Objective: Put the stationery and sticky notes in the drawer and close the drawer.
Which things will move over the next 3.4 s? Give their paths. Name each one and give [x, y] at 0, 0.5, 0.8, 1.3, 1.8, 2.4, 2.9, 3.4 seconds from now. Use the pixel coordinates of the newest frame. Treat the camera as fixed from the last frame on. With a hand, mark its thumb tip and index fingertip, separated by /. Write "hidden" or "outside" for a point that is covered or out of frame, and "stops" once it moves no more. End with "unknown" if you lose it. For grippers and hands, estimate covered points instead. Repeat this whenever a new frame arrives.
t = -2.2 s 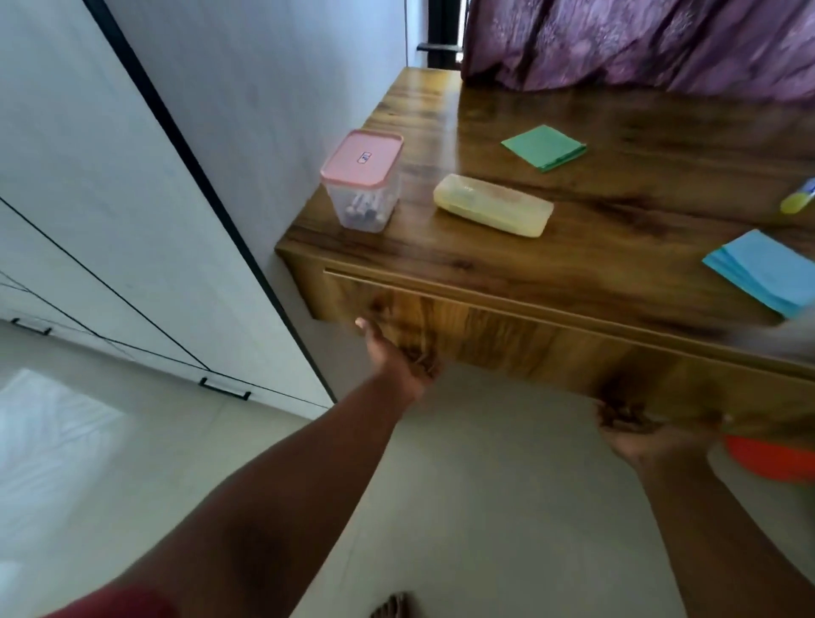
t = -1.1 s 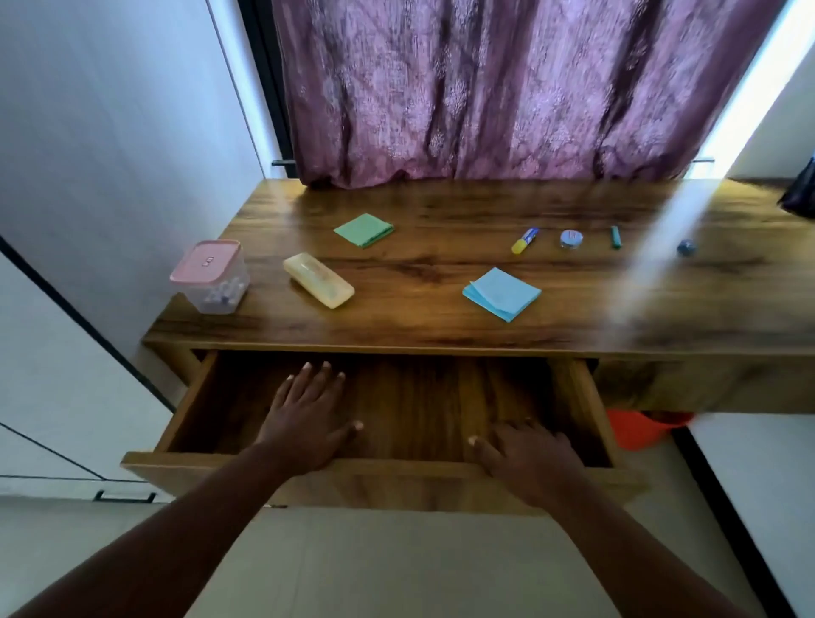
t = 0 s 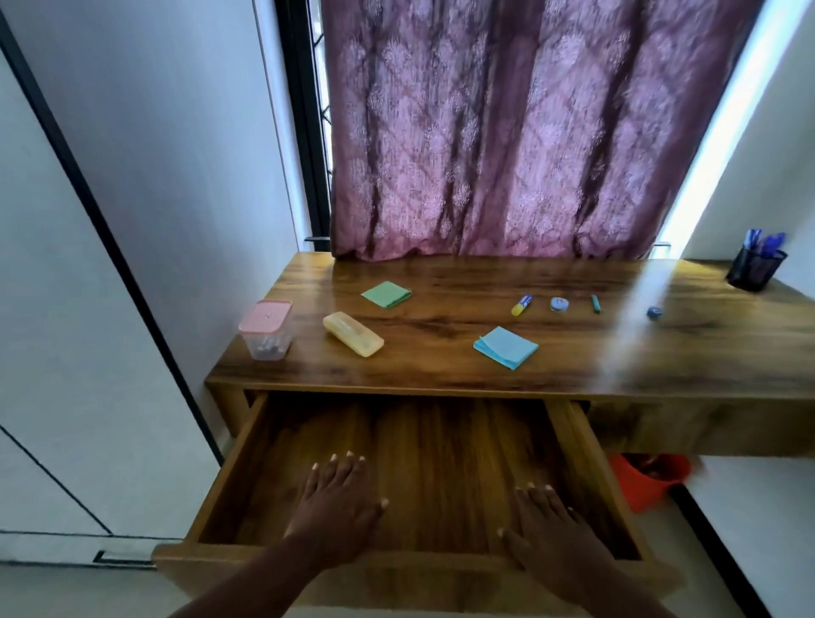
wooden desk drawer: [414, 497] [386, 497] stops
clear box with pink lid: [266, 330] [266, 330] [266, 330] [274, 333] [283, 376] [276, 496] [252, 493] [252, 493]
translucent yellow pencil case: [353, 334] [353, 334] [353, 334] [336, 324] [364, 371] [324, 494] [303, 493] [303, 493]
left hand: [388, 496]/[359, 454] [394, 488]/[360, 442] [336, 373]/[301, 338] [294, 305]/[261, 282] [305, 359]/[291, 329] [305, 478]/[284, 440] [328, 425]/[311, 413] [421, 308]/[401, 280]
right hand: [505, 526]/[517, 482] [484, 528]/[505, 485] [420, 442]/[424, 401] [327, 323]/[335, 311] [338, 369]/[357, 342] [297, 503]/[319, 444] [356, 437]/[363, 427] [465, 347]/[491, 326]

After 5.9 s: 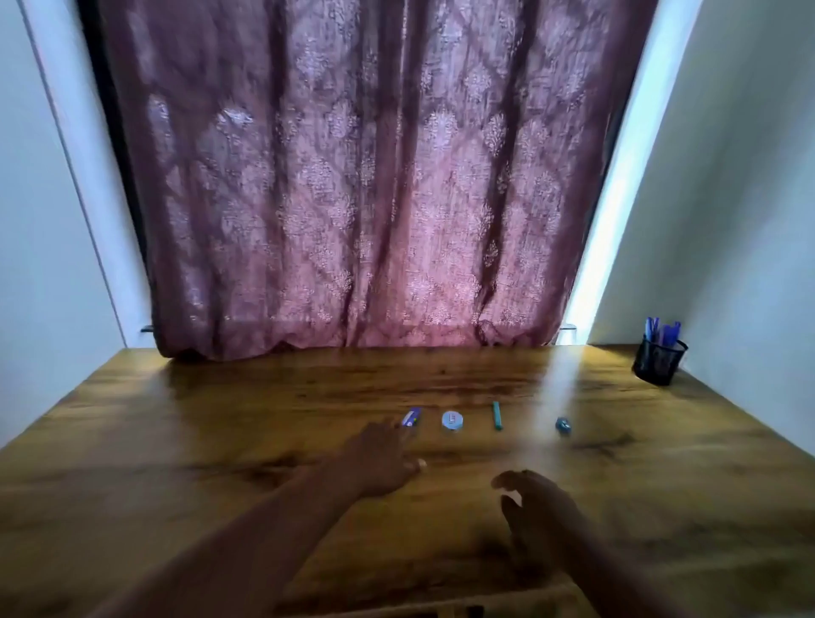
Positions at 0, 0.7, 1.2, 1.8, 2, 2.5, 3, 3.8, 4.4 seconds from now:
blue and yellow glue stick: [410, 419] [415, 452] outside outside stops
small round blue container: [452, 420] [452, 435] outside outside stops
slim teal lead case: [497, 414] [497, 414] [497, 414] [497, 414] [497, 414] [502, 407] [505, 427] outside outside
left hand: [425, 462]/[412, 431] [411, 480]/[413, 461] outside outside [368, 599]/[367, 597] [532, 430]/[518, 407] [504, 433]/[501, 422] outside outside
right hand: [499, 498]/[489, 481] [449, 442]/[450, 422] outside outside [506, 616]/[497, 608] [539, 429]/[547, 404] [557, 435]/[548, 434] outside outside

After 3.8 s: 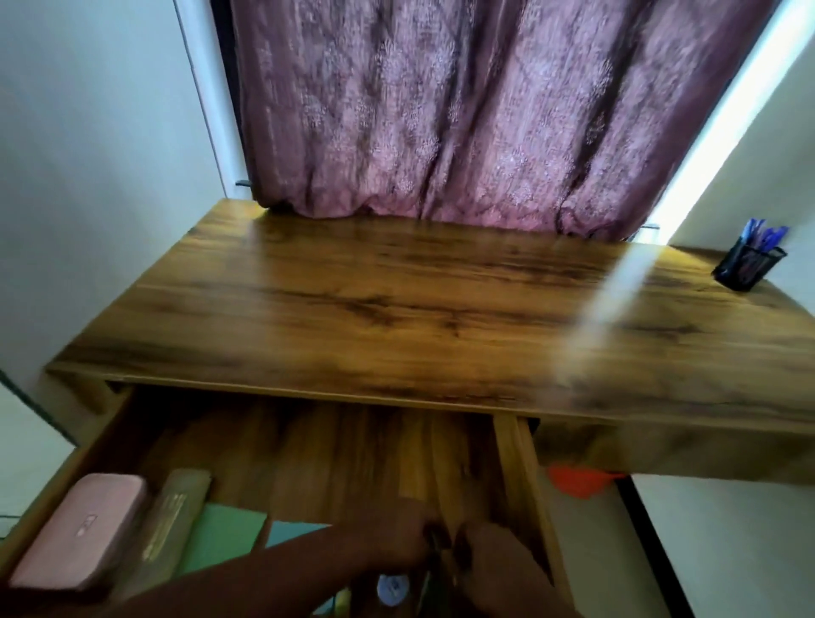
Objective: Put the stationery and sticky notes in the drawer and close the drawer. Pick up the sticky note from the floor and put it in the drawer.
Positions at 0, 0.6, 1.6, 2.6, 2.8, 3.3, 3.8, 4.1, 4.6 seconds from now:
wooden desk drawer: [312, 510] [310, 536] [319, 463] [314, 424] [308, 421] [286, 421] [286, 421] hidden hidden
left hand: [432, 542]/[443, 532] [271, 599]/[266, 535] [287, 456]/[238, 391] [290, 405]/[273, 371] [279, 403]/[269, 360] [408, 485]/[425, 441] outside unknown
right hand: [450, 548]/[448, 541] [460, 614]/[453, 611] [439, 464]/[466, 434] [469, 450]/[468, 400] [465, 454]/[460, 402] [489, 568]/[513, 516] outside unknown

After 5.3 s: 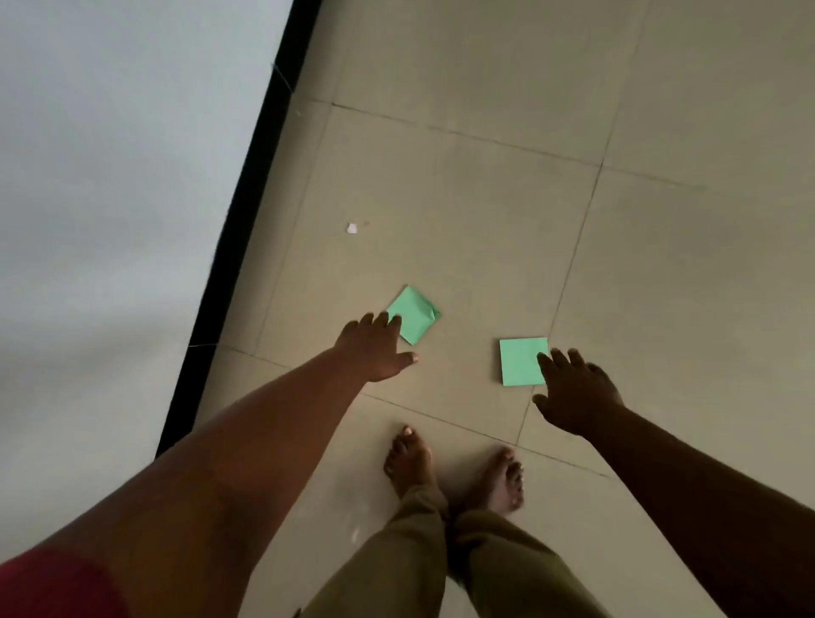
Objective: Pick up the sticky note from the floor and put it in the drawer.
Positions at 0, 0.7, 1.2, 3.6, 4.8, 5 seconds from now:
green sticky note: [413, 313] [416, 314] [428, 328] hidden hidden hidden
green sticky note: [523, 361] [515, 362] [505, 380] hidden hidden hidden
left hand: [417, 353]/[395, 312] [411, 335]/[402, 319] [425, 346]/[389, 320] unknown
right hand: [535, 391]/[543, 349] [526, 379]/[523, 337] [520, 376]/[516, 368] unknown

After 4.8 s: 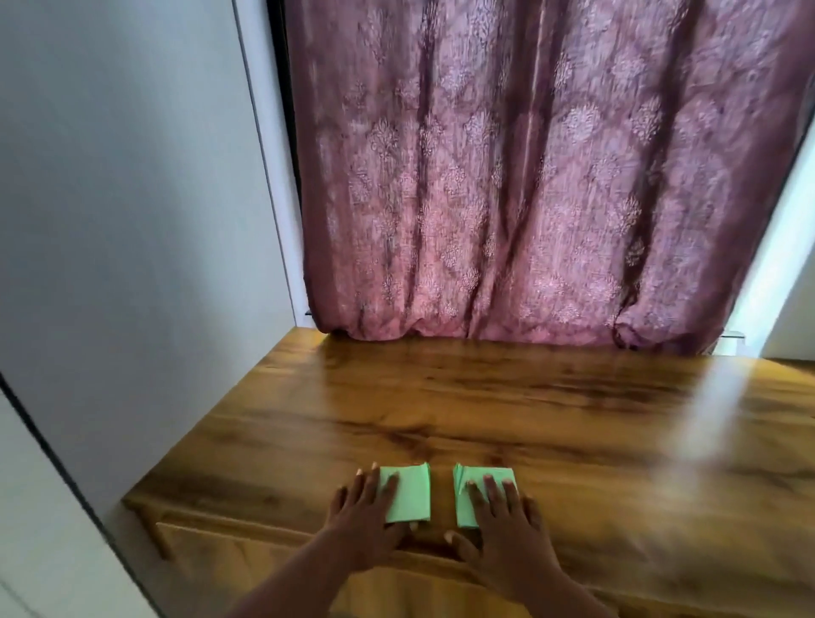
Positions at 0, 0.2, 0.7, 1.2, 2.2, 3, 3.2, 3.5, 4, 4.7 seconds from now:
wooden desk drawer: [382, 584] [382, 584] [382, 588] [350, 606] outside outside outside outside outside outside
green sticky note: [405, 493] [400, 491] [396, 493] [396, 493] [396, 493] outside outside outside outside hidden
green sticky note: [485, 494] [482, 494] [486, 497] [486, 497] [486, 497] outside outside outside outside hidden
left hand: [422, 524]/[397, 468] [421, 525]/[381, 453] outside/[352, 557] outside/[348, 582] outside/[369, 527] outside outside/[379, 617] outside outside outside/[348, 503]
right hand: [454, 532]/[478, 502] [449, 541]/[476, 505] outside/[472, 574] outside/[477, 607] [440, 610]/[448, 563] outside outside outside outside outside/[453, 538]

